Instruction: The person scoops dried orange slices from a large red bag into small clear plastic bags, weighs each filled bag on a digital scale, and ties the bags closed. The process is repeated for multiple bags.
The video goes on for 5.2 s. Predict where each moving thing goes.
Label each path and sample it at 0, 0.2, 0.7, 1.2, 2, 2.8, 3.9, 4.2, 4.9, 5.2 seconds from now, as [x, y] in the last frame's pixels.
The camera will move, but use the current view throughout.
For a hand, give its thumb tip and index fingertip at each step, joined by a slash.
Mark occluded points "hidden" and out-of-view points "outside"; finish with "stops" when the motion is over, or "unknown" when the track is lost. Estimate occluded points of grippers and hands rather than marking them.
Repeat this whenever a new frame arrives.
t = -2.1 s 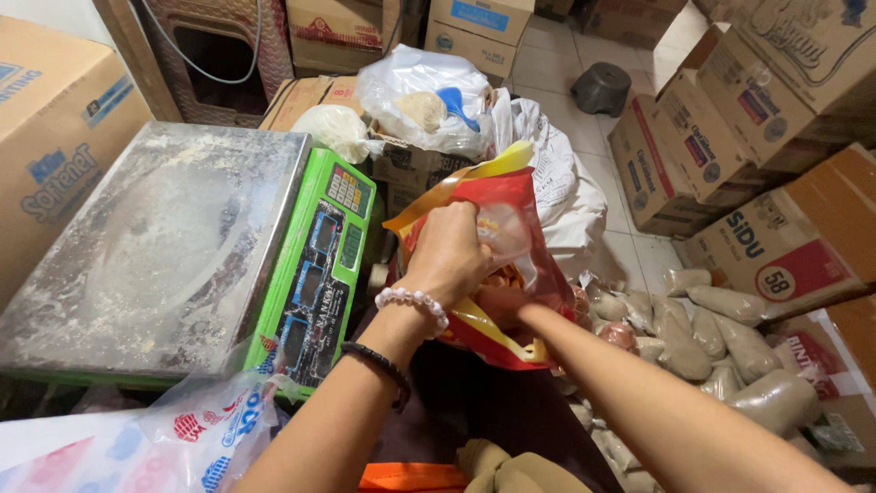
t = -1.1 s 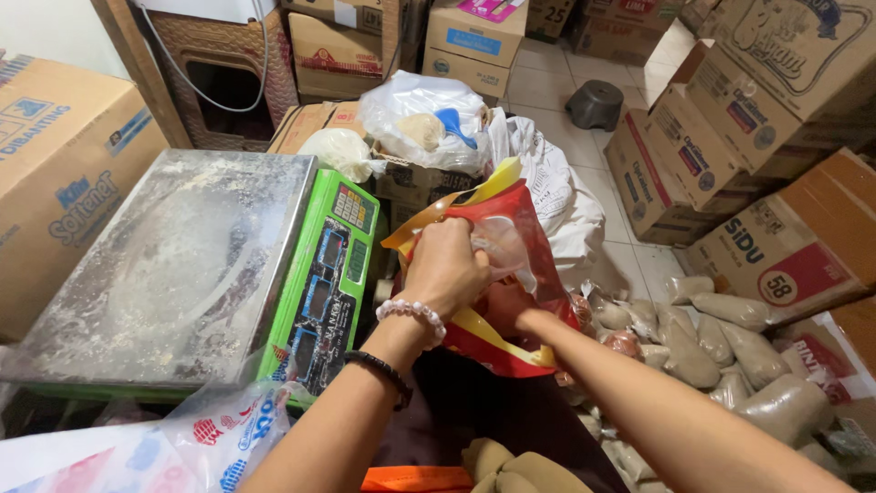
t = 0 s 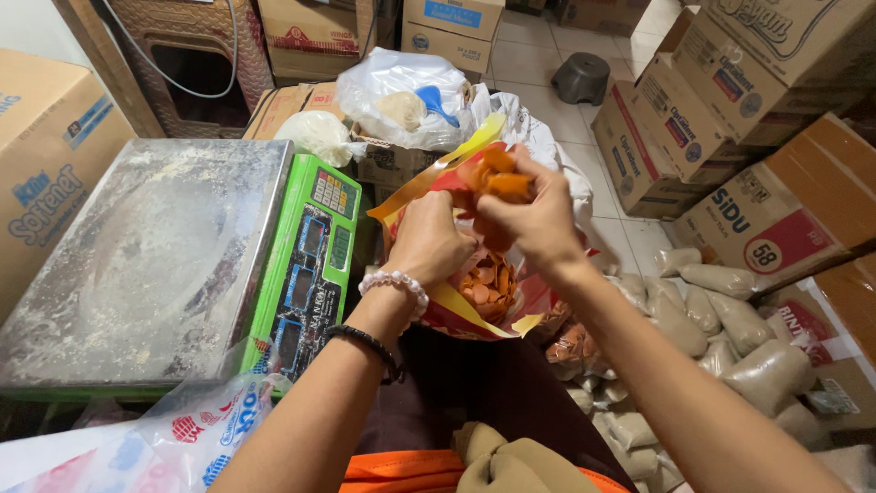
small clear plastic bag: [468, 230] [467, 231] [474, 235] [479, 231] [473, 233] [472, 232] [481, 237] [485, 240] stops
handful of dried orange slices: [495, 181] [487, 206] [485, 224] [485, 241] hidden hidden hidden hidden hidden hidden
left hand: [471, 235]/[455, 217] [467, 242]/[450, 216] [465, 248]/[459, 223] [464, 244]/[454, 219] [459, 233]/[445, 226] [457, 233]/[445, 214] [496, 246]/[459, 247] [500, 245]/[464, 249] [472, 250]/[458, 244] [472, 251]/[455, 244]
right hand: [483, 198]/[486, 161] [475, 230]/[472, 197] [480, 246]/[478, 209] [476, 223]/[475, 192] [466, 222]/[465, 199] [490, 227]/[480, 211] [448, 265]/[440, 252] [446, 269]/[438, 251] [445, 266]/[440, 248] [454, 267]/[449, 249]

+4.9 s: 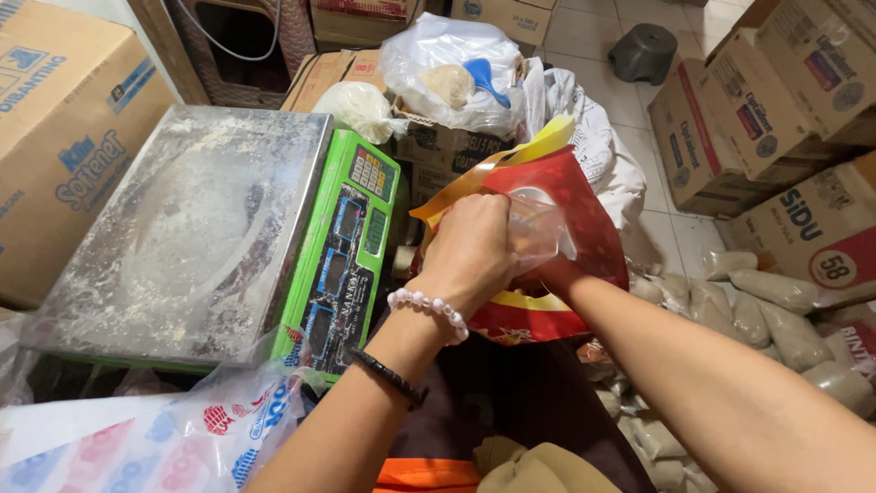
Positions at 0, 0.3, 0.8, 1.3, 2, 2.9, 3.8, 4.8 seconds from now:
handful of dried orange slices: hidden hidden hidden hidden [614, 172] [536, 190] [522, 220] hidden
left hand: [514, 238]/[500, 231] [514, 240]/[496, 231] [508, 244]/[496, 232] [514, 241]/[500, 227] [501, 229]/[498, 216] [505, 242]/[495, 216] [504, 225]/[495, 208] [496, 221]/[490, 208]
right hand: [480, 248]/[476, 229] [489, 250]/[486, 231] [496, 257]/[494, 239] [500, 262]/[498, 245] [592, 183]/[603, 154] [531, 208]/[537, 168] [540, 206]/[518, 155] [546, 263]/[549, 264]

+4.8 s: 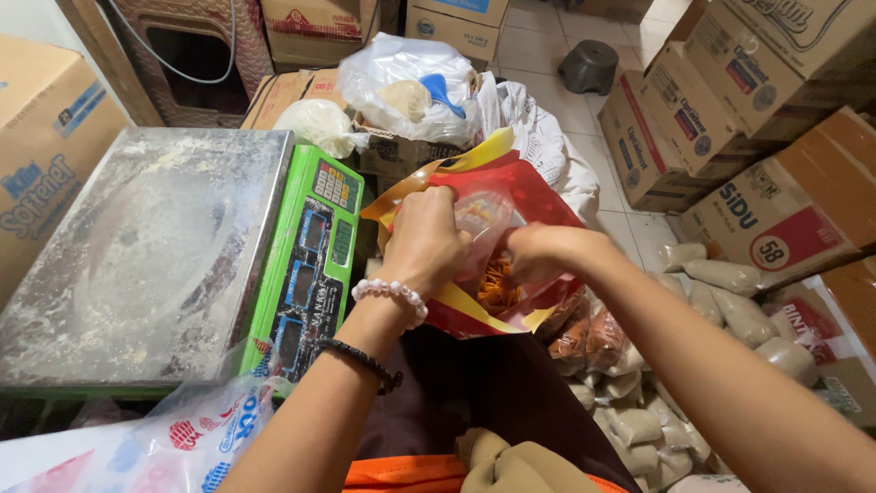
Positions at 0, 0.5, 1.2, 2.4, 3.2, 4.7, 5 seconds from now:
handful of dried orange slices: hidden hidden hidden hidden [549, 182] [484, 206] [478, 243]
left hand: [457, 231]/[451, 219] [460, 239]/[453, 225] [466, 238]/[463, 222] [466, 233]/[451, 217] [461, 231]/[450, 218] [470, 240]/[454, 230] [469, 247]/[454, 230]
right hand: [510, 269]/[513, 270] [462, 290]/[454, 291] [475, 294]/[480, 293] [475, 277]/[468, 276] [540, 206]/[529, 180] [477, 211]/[487, 195] [482, 223]/[491, 208]

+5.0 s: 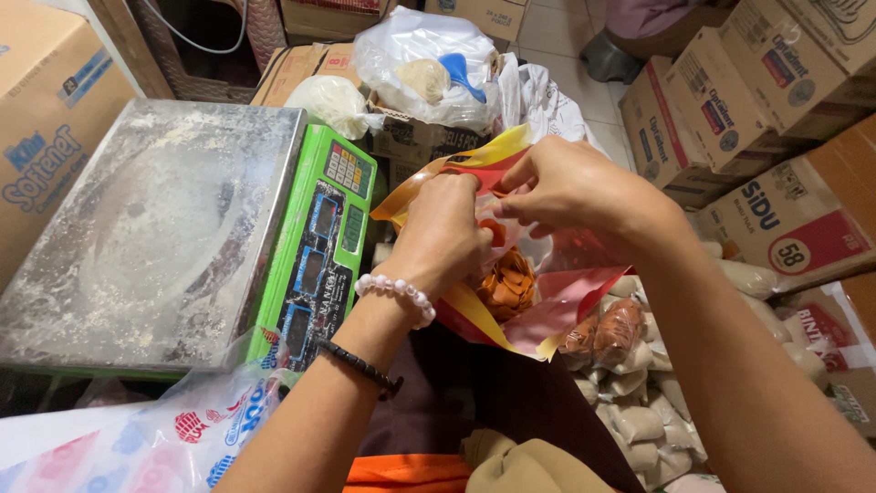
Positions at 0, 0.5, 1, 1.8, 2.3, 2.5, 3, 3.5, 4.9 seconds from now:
small clear plastic bag: [495, 230] [502, 225] [505, 222] [504, 223] [507, 222] [506, 224] [506, 220] [496, 223] [510, 209]
handful of dried orange slices: hidden hidden hidden hidden hidden hidden [562, 160] [501, 192] hidden
left hand: [483, 233]/[468, 215] [481, 226]/[468, 214] [478, 224]/[477, 186] [481, 228]/[472, 208] [485, 224]/[470, 210] [475, 219]/[465, 209] [477, 237]/[465, 209] [479, 219]/[464, 206] [484, 187]/[493, 174]
right hand: [498, 210]/[508, 194] [539, 209]/[535, 215] [500, 293]/[504, 292] [480, 278]/[477, 275] [481, 266]/[475, 256] [486, 269]/[480, 255] [547, 166]/[542, 158] [483, 190]/[476, 185] [539, 161]/[543, 156]

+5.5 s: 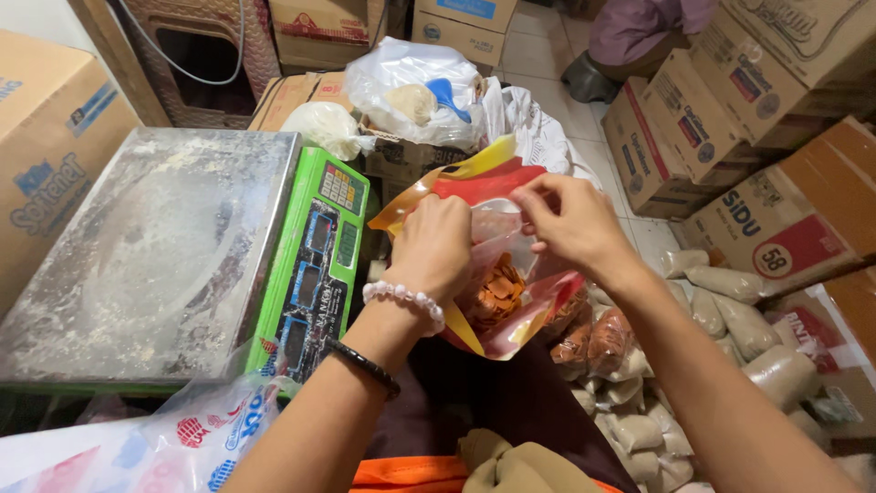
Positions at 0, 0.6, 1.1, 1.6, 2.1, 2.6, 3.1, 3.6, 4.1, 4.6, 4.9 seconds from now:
small clear plastic bag: [493, 238] [492, 233] [501, 245] [501, 245] [501, 246] [501, 243] [502, 246] [498, 253] [495, 258] [496, 252] [498, 250]
handful of dried orange slices: hidden hidden hidden hidden hidden hidden [546, 164] [513, 211] [505, 228] [501, 226] [503, 219]
left hand: [470, 237]/[454, 231] [489, 248]/[467, 227] [491, 269]/[479, 245] [497, 263]/[469, 249] [485, 256]/[470, 245] [467, 246]/[461, 241] [474, 238]/[472, 229] [480, 240]/[469, 229] stops
right hand: [525, 200]/[521, 207] [476, 277]/[481, 275] [482, 295]/[484, 296] [462, 262]/[463, 259] [459, 264]/[459, 259] [506, 249]/[506, 246] [532, 172]/[519, 151] [495, 224]/[491, 196] [508, 244]/[490, 211] [495, 232]/[492, 202] [491, 226]/[507, 203]

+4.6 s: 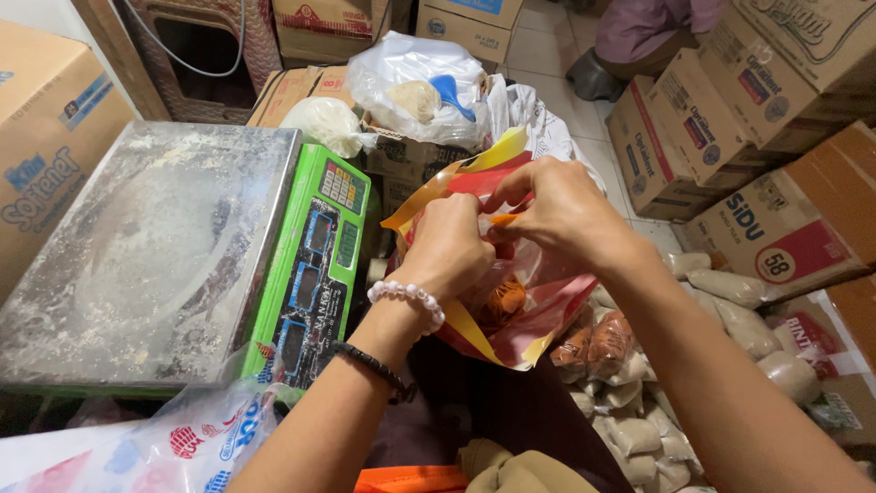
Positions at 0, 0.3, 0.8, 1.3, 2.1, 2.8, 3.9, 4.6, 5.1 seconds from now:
handful of dried orange slices: [504, 226] [507, 220] [506, 245] hidden hidden hidden hidden hidden hidden
handful of dried orange slices: hidden hidden hidden hidden hidden hidden [533, 171] [499, 223] [501, 224]
left hand: [492, 243]/[474, 227] [487, 240]/[470, 228] [484, 242]/[469, 229] [484, 236]/[485, 222] [493, 259]/[470, 243] [499, 275]/[470, 252] [482, 237]/[475, 226] [492, 233]/[483, 221] [477, 234]/[475, 219]
right hand: [497, 233]/[495, 202] [494, 227]/[510, 204] [503, 229]/[516, 186] [522, 203]/[527, 191] [481, 286]/[470, 271] [468, 290]/[458, 266] [528, 170]/[519, 150] [510, 230]/[501, 210] [506, 210]/[494, 194]

